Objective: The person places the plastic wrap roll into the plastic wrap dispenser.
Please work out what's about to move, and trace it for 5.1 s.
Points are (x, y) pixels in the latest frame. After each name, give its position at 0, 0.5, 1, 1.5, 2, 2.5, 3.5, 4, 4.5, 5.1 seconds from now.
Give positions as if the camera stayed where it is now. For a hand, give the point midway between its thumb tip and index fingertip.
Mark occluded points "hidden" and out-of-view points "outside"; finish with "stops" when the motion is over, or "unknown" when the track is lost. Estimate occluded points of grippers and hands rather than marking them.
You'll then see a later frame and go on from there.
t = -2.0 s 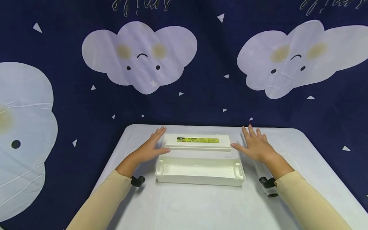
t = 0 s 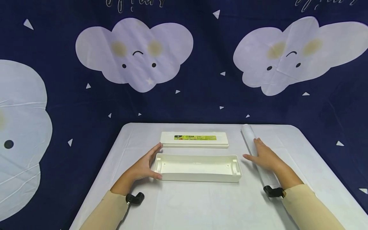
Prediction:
plastic wrap roll: (257, 156) (258, 155) (258, 156) (258, 156) (258, 155) (258, 156) (256, 152) (252, 151) (246, 149) (243, 148)
right hand: (250, 147) (255, 149) (256, 149) (257, 150) (258, 150) (258, 151) (255, 146) (250, 144) (245, 144) (242, 143)

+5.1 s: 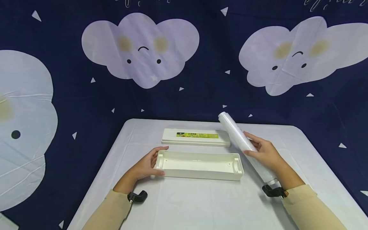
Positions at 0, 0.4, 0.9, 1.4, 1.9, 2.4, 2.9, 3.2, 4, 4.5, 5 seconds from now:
plastic wrap roll: (246, 147) (244, 148) (237, 148) (231, 147) (225, 147) (219, 149) (213, 152) (209, 152) (203, 158) (202, 159) (199, 162)
right hand: (245, 142) (241, 143) (234, 144) (228, 142) (222, 143) (216, 146) (211, 150) (207, 151) (202, 157) (201, 159) (199, 162)

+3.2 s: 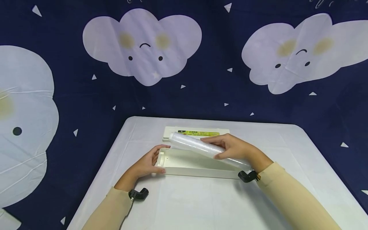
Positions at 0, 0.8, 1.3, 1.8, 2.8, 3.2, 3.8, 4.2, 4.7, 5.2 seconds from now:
plastic wrap roll: (210, 151) (205, 156) (204, 158) (201, 160) stops
right hand: (209, 150) (204, 155) (202, 157) (200, 161) (198, 162) (198, 162) (198, 163) (198, 162) (198, 162) (205, 157)

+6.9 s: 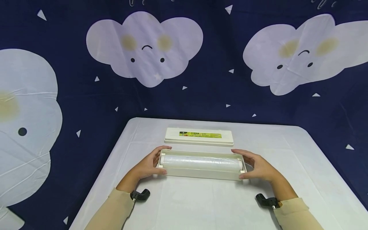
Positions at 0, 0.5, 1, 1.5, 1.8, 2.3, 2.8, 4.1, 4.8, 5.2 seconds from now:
left hand: (169, 160) (168, 160) (163, 143) (163, 134) (166, 129) (172, 130) (173, 135) stops
right hand: (237, 164) (237, 164) (237, 164) (237, 164) (237, 163) (237, 164) (237, 163) (236, 134) (228, 135) (228, 136)

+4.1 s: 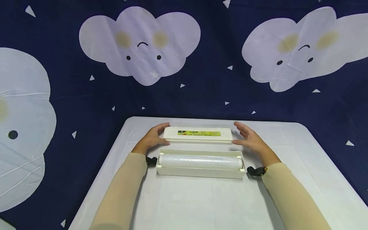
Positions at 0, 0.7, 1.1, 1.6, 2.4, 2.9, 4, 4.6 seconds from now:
white dispenser lid with green label: (198, 135) (198, 135) (198, 135) (200, 134) (200, 133) (200, 139) (200, 148) (200, 154)
left hand: (170, 134) (170, 134) (170, 134) (170, 133) (167, 132) (165, 139) (163, 148) (163, 154)
right hand: (235, 132) (227, 133) (227, 134) (229, 133) (233, 132) (235, 139) (237, 149) (238, 155)

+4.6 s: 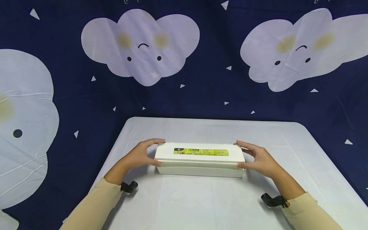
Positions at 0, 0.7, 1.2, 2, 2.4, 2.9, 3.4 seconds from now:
right hand: (237, 154) (238, 157) (239, 158) (240, 158) (239, 160) stops

